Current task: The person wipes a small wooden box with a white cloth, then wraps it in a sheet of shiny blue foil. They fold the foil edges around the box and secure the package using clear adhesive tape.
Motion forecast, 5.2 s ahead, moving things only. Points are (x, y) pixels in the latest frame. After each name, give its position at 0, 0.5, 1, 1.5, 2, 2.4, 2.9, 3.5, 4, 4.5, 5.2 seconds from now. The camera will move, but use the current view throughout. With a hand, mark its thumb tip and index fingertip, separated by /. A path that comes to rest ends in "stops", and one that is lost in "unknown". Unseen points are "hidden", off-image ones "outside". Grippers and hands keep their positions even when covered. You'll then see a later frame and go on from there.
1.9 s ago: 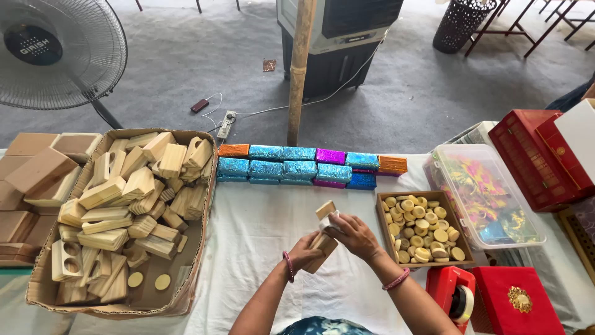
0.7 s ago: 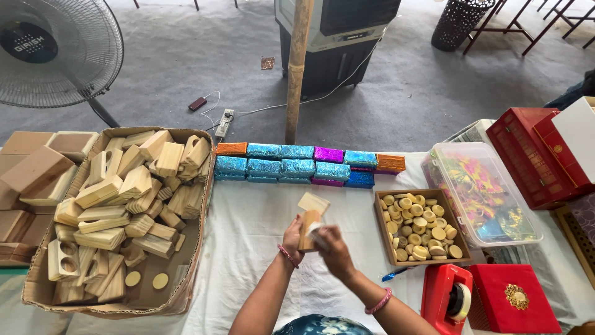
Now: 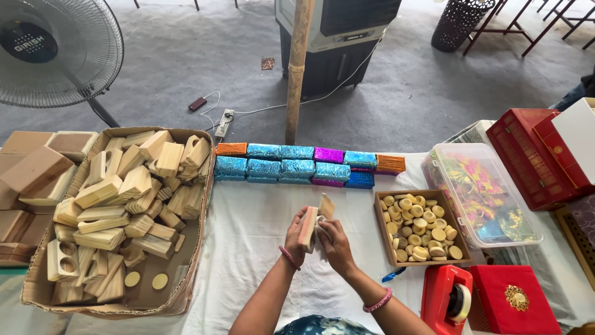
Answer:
small wooden box with swivel lid: (310, 228) (317, 230) (309, 222) (318, 234) (316, 233) (309, 229) (305, 231) (296, 204) (289, 215) stops
white cloth: (323, 234) (321, 224) (315, 244) (324, 233) (327, 231) (335, 220) (344, 228) (344, 228) (347, 226) (322, 233) (326, 233)
small round wooden cup: hidden hidden hidden hidden hidden hidden hidden (398, 231) (320, 251) (319, 245) (318, 236)
left hand: (304, 215)/(306, 206) (312, 215)/(321, 211) (304, 216)/(303, 209) (312, 222)/(314, 212) (309, 221)/(315, 215) (302, 218)/(308, 213) (293, 227)/(292, 222) (302, 221)/(300, 217) (319, 241)/(319, 235) (319, 230)/(323, 226) (316, 229)/(319, 228)
right hand: (322, 229)/(321, 222) (320, 233)/(316, 224) (316, 245)/(314, 238) (332, 218)/(334, 210) (331, 225)/(331, 214) (346, 214)/(348, 208) (420, 235)/(421, 228) (394, 233)/(400, 227) (336, 248)/(336, 228) (325, 237)/(326, 234) (327, 233)/(330, 230)

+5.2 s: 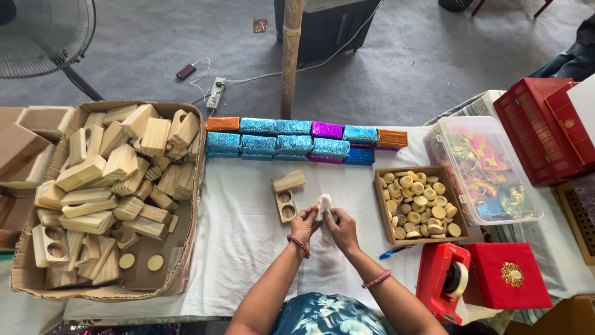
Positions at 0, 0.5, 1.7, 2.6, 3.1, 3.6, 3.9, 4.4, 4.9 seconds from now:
white cloth: (325, 212) (330, 221) (323, 222) (329, 232) (327, 231) (327, 220) (329, 224) (332, 227) (323, 219)
small round wooden cup: (317, 215) (320, 215) (296, 198) (285, 195) stops
left hand: (315, 208)/(318, 207) (316, 213)/(321, 208) (302, 202)/(296, 189) (287, 199)/(285, 196) (315, 223)/(314, 222) (317, 216)/(321, 208) (319, 214)/(321, 207) (322, 218)/(324, 208) (318, 213)/(324, 212)
right hand: (326, 212)/(329, 209) (328, 216)/(327, 216) (328, 220)/(327, 219) (324, 246)/(327, 230) (326, 243)/(330, 231) (326, 225)/(326, 215) (327, 226)/(323, 217) (331, 224)/(327, 221) (331, 223)/(326, 215)

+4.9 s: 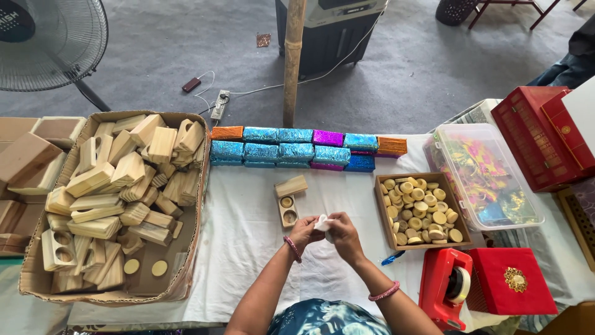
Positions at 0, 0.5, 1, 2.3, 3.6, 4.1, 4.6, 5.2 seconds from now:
small wooden box with swivel lid: (288, 204) (288, 204) (288, 204) (294, 202) (324, 217) (326, 222) (333, 227) (327, 226)
white cloth: (324, 224) (331, 235) (319, 216) (326, 222) (331, 192) (328, 196) (331, 198) (334, 212)
small round wooden cup: (324, 222) (325, 221) hidden (297, 219) hidden hidden hidden hidden
left hand: (318, 218)/(325, 218) (324, 223)/(324, 214) (312, 215)/(313, 209) (302, 230)/(296, 224) (320, 213)/(320, 205) (324, 213)/(324, 198) (329, 207)/(334, 206) (321, 213)/(319, 205)
right hand: (331, 228)/(327, 220) (331, 229)/(329, 221) (327, 229)/(325, 218) (334, 228)/(328, 220) (339, 203)/(341, 193) (333, 202)/(335, 186) (337, 199)/(341, 190) (336, 209)/(335, 206)

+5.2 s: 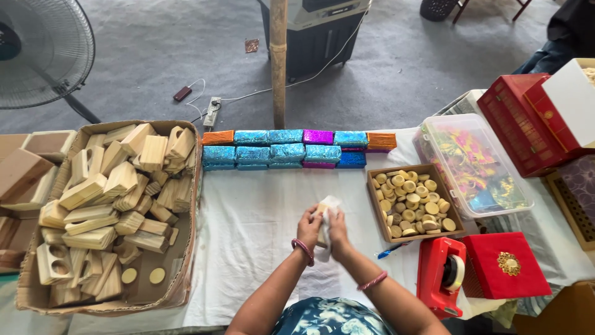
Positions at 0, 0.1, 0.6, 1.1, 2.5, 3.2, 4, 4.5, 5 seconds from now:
small wooden box with swivel lid: (322, 226) (325, 228) (307, 212) (322, 222) (327, 224) (309, 214) (318, 208) (320, 215) (322, 218)
white cloth: (329, 212) (331, 204) (322, 236) (329, 198) (337, 190) (309, 191) (315, 234) (326, 201) (326, 237)
left hand: (317, 214)/(314, 206) (324, 215)/(323, 206) (300, 207)/(278, 202) (320, 215)/(324, 205) (327, 217)/(331, 206) (300, 202)/(305, 194) (310, 207)/(310, 195) (316, 207)/(320, 198) (316, 214)/(316, 204)
right hand: (330, 209)/(330, 206) (342, 200)/(336, 200) (321, 220)/(317, 221) (335, 208)/(341, 195) (336, 199)/(336, 188) (310, 223)/(310, 204) (316, 222)/(314, 210) (319, 216)/(319, 206) (326, 206)/(338, 188)

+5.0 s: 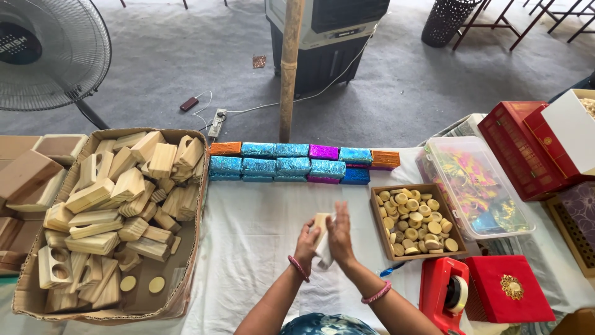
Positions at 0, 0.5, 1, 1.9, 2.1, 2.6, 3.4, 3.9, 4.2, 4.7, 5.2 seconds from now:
small wooden box with swivel lid: (321, 231) (305, 226) (323, 256) (312, 231) (311, 233) (317, 233) (321, 238) (326, 231) (326, 222) (327, 247) (319, 223)
white cloth: (324, 250) (308, 263) (336, 244) (319, 222) (316, 222) (321, 240) (330, 216) (335, 225) (333, 232) (340, 236) (325, 240)
left hand: (315, 227)/(315, 217) (294, 222)/(296, 217) (331, 247)/(317, 223) (296, 218)/(305, 213) (293, 219)/(305, 216) (306, 222)/(315, 218) (321, 226)/(328, 219) (321, 224)/(321, 214) (316, 223)/(315, 211) (331, 241)/(331, 226) (311, 223)/(306, 212)
right hand: (326, 219)/(338, 201) (303, 247)/(304, 228) (321, 216)/(317, 222) (308, 245)/(305, 227) (311, 240)/(306, 218) (325, 222)/(333, 212) (326, 226)/(327, 209) (339, 215)/(338, 211) (327, 229)/(339, 218) (330, 218)/(321, 221) (318, 238)/(328, 222)

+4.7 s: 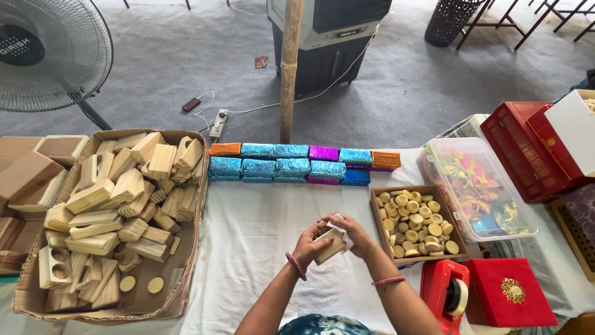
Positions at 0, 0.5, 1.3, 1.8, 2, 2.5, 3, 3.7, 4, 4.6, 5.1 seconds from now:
small wooden box with swivel lid: (329, 246) (322, 222) (328, 246) (322, 252) (320, 252) (307, 232) (322, 242) (327, 231) (314, 235) (323, 220) (320, 215)
white cloth: (342, 234) (327, 239) (335, 221) (319, 242) (316, 242) (320, 237) (322, 210) (339, 204) (322, 222) (332, 226) (321, 232)
left hand: (333, 240)/(333, 224) (313, 222)/(308, 211) (332, 253)/(340, 235) (340, 260)/(330, 241) (340, 255)/(333, 234) (315, 232)/(302, 205) (312, 222)/(319, 213) (320, 227)/(327, 221) (296, 212)/(319, 210) (320, 225)/(315, 209) (310, 220)/(315, 208)
right hand: (333, 217)/(323, 219) (320, 236)/(331, 221) (344, 199)/(338, 200) (318, 220)/(318, 222) (317, 219)/(316, 220) (323, 229)/(313, 226) (326, 209)/(329, 192) (340, 205)/(342, 192) (315, 229)/(312, 213) (331, 229)/(336, 213) (331, 215)/(328, 205)

